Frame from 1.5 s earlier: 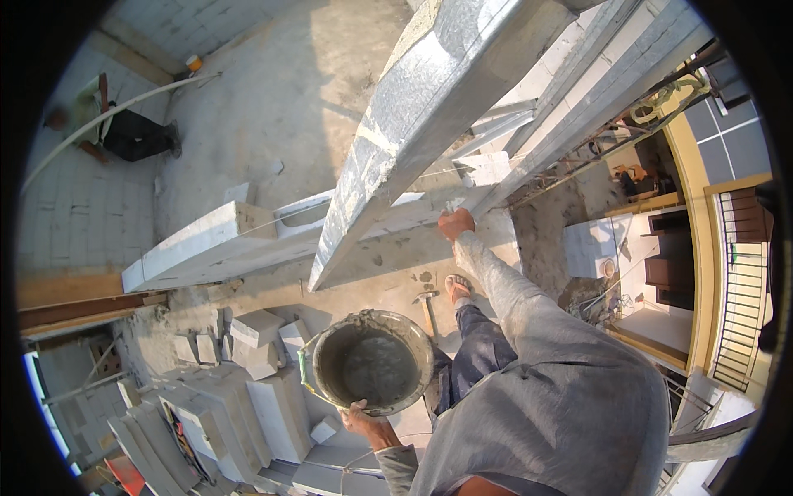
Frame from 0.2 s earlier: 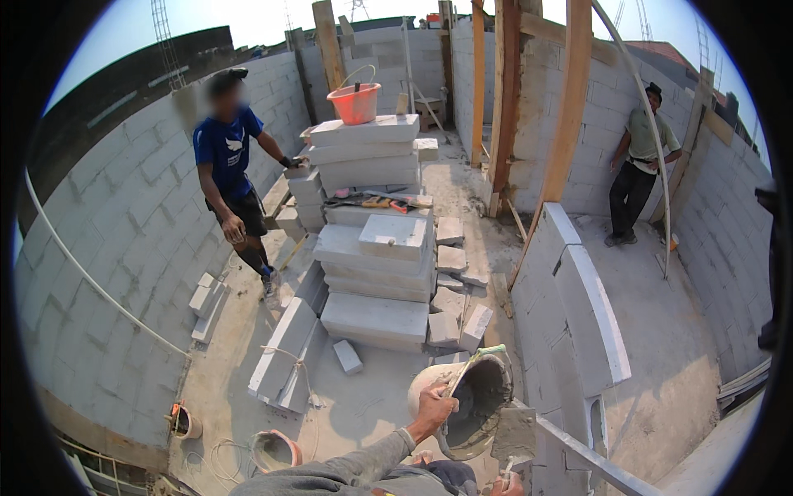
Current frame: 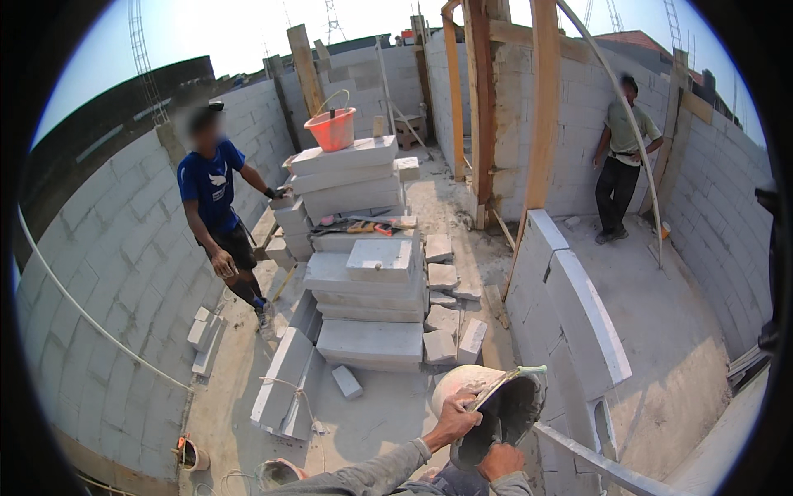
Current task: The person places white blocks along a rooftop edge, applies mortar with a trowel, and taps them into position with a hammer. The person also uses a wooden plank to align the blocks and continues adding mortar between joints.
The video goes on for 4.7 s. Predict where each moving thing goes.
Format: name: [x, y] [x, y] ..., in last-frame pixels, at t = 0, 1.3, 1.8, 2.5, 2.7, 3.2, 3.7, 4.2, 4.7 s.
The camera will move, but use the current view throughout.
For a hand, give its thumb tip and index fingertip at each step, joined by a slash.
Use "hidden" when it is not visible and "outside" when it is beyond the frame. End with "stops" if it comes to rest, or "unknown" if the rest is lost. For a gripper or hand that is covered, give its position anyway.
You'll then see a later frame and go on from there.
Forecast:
mortar bucket with green handle: [493, 409] [496, 361] [480, 349] [474, 347] [492, 352] [517, 352] [510, 344] [481, 330] [474, 341]
trowel: [498, 432] [594, 401] [583, 399] [590, 397] [565, 408] [490, 383] [542, 380] [590, 411] [589, 400]
left hand: [479, 417]/[475, 412] [475, 344]/[477, 334] [460, 327]/[466, 319] [454, 325]/[460, 317] [473, 331]/[483, 325] [495, 346]/[492, 341] [484, 326]/[492, 320] [461, 309]/[464, 305] [451, 320]/[454, 314]
right hand: [488, 460]/[494, 457] [560, 397]/[568, 404] [549, 382]/[558, 397] [557, 385]/[566, 396] [526, 411]/[538, 417] [469, 397]/[469, 402] [527, 411]/[517, 408] [567, 406]/[568, 413] [551, 397]/[559, 405]

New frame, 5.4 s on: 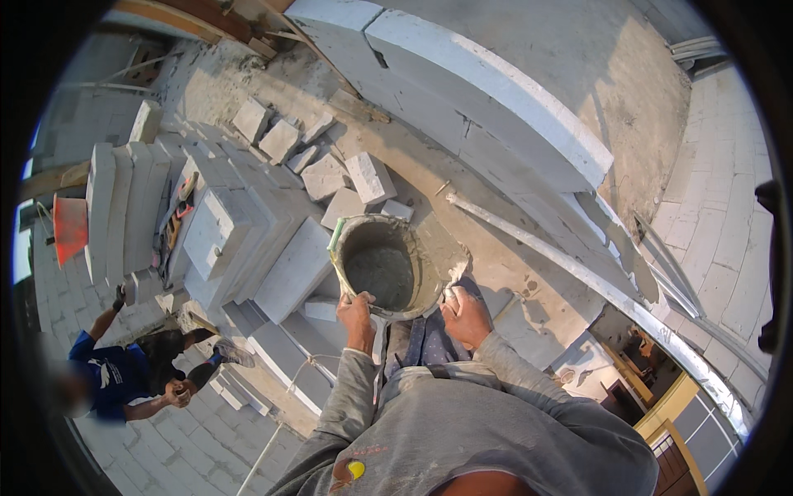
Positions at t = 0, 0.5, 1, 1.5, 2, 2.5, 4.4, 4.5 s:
mortar bucket with green handle: [387, 265] [421, 206] [418, 177] stops
trowel: [444, 260] [446, 213] [435, 186] stops
long white block: [292, 269] [292, 269] [292, 269] [292, 269] [297, 279] [296, 278] [713, 187] [715, 191]
left hand: [366, 294]/[363, 289] [409, 229]/[406, 227] [412, 213]/[412, 214] [287, 320]/[296, 326] [263, 322]/[269, 324] [263, 315]/[268, 322] [647, 160]/[721, 127] [661, 163]/[725, 132]
right hand: [443, 305]/[453, 293] [482, 330]/[491, 315] [502, 336]/[506, 336] [357, 238]/[367, 240] [345, 239]/[362, 242] [315, 293]/[293, 281] [726, 292]/[761, 205] [729, 290]/[763, 206]

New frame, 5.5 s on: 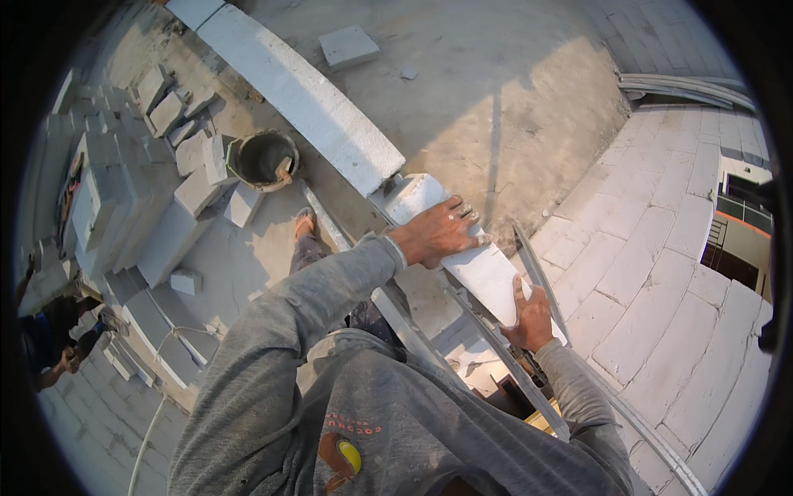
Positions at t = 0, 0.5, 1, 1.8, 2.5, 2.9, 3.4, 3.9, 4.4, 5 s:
long white block: [473, 258] [456, 252] [454, 251] [450, 251] [465, 271] [456, 256] [451, 262] [444, 261] [449, 272] [442, 263]
left hand: [437, 252]/[478, 240] [429, 248]/[472, 241] [425, 249]/[467, 241] [419, 248]/[462, 235] [368, 194]/[402, 172] [356, 185]/[390, 165] [346, 183]/[382, 166] [350, 189]/[384, 169] stops

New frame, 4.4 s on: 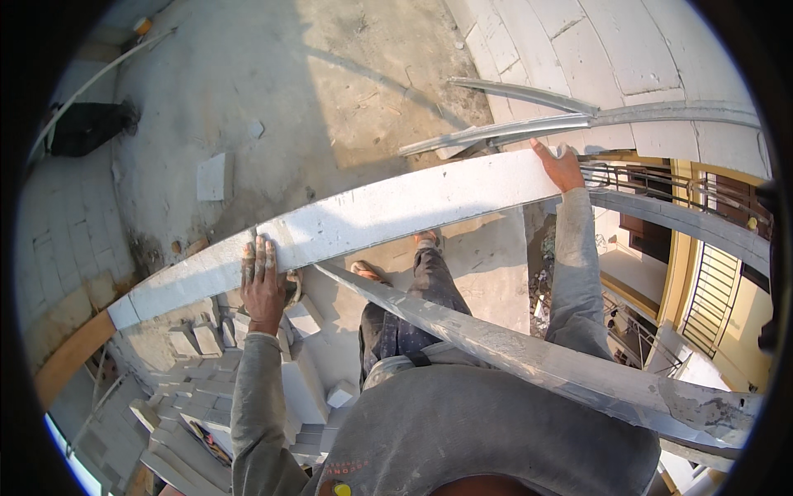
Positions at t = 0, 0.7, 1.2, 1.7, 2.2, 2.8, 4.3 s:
long white block: [419, 202] [406, 204] [411, 185] [425, 163] [364, 130] [393, 183] [413, 200]
wooden-handled hammer: hidden hidden hidden [448, 292] [429, 274] [486, 353] [519, 215]
left hand: [282, 268]/[270, 242] [284, 269]/[269, 243] [288, 261]/[266, 224] [299, 236]/[302, 199] [282, 238]/[263, 199] [327, 246]/[318, 195] [383, 232]/[402, 197]
right hand: [528, 142]/[567, 142] [531, 144]/[550, 150] [521, 280]/[528, 274] [427, 319]/[432, 320] [422, 286]/[434, 284] [470, 359]/[468, 359] [522, 248]/[528, 217]

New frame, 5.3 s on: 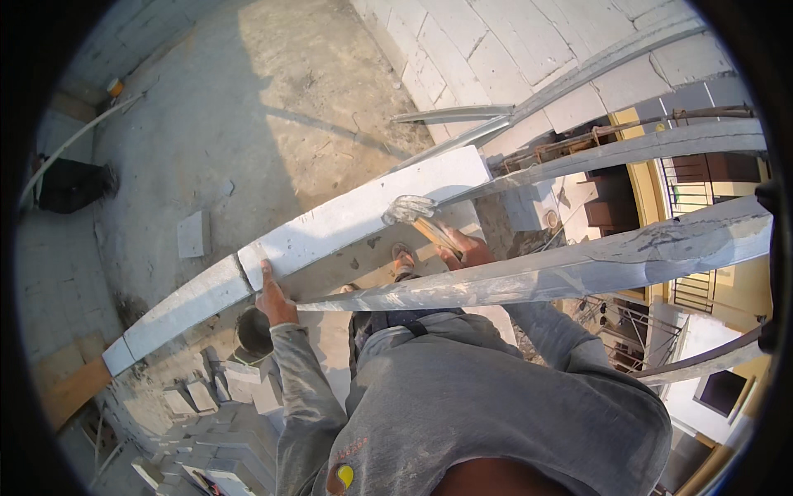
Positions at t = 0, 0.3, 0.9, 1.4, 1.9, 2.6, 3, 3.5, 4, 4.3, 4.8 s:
long white block: [362, 213] [365, 202] [361, 193] [384, 189] [357, 207] [366, 199] [368, 186] [378, 191] [381, 191] [382, 193] [389, 184]
wooden-handled hammer: [424, 223] [513, 267] [560, 211] [547, 266] [517, 137] [517, 152] [532, 223] [367, 316] [313, 252] [313, 261] [272, 259]
left hand: [264, 264]/[276, 265] [291, 253]/[243, 258] [330, 248]/[311, 201] [333, 260]/[318, 207] [331, 249]/[327, 208] [329, 238]/[319, 207] [265, 279]/[250, 256] [264, 281]/[259, 260] [264, 283]/[260, 260] [263, 284]/[259, 261] [268, 290]/[258, 267]
right hand: [440, 251]/[441, 223] [501, 287]/[505, 281] [589, 200]/[605, 200] [542, 212]/[535, 212] [486, 143]/[489, 146] [500, 140]/[506, 141] [524, 241]/[525, 228] [367, 340]/[360, 319] [308, 277]/[297, 246] [315, 284]/[305, 255] [275, 289]/[257, 269]

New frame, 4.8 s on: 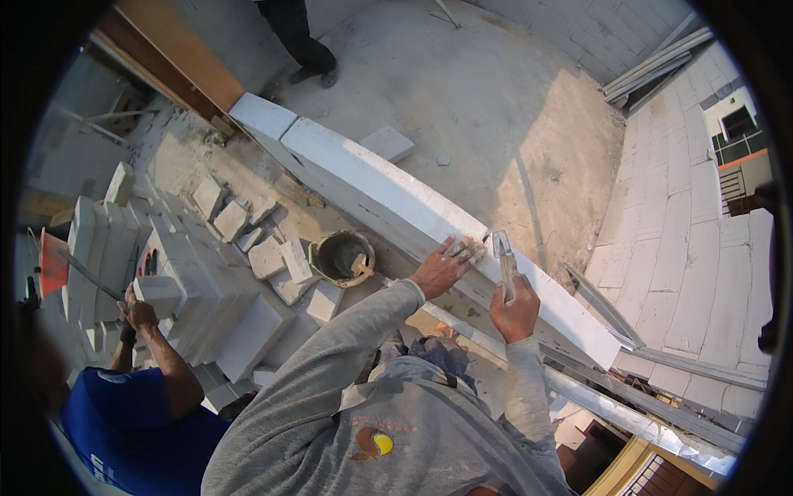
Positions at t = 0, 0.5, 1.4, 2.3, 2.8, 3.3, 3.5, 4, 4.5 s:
wooden-handled hammer: [507, 268] [410, 193] hidden hidden hidden hidden hidden hidden hidden
thin white guide string: hidden hidden hidden [610, 370] [613, 375] [597, 382] [586, 391] [647, 378] [624, 391]
left hand: [459, 270]/[479, 253] [350, 304]/[354, 276] [629, 351]/[621, 346] [624, 369]/[619, 369] [616, 369]/[618, 362] [605, 382]/[602, 381] [600, 392]/[609, 391] [643, 383]/[639, 378] [630, 380]/[630, 373]
right hand: [499, 287]/[507, 264] [401, 200]/[393, 185] [599, 388]/[596, 381] [619, 376]/[615, 375] [614, 387]/[611, 385] [610, 387]/[603, 377] [615, 389]/[610, 392] [647, 401]/[642, 400] [633, 410]/[631, 398]

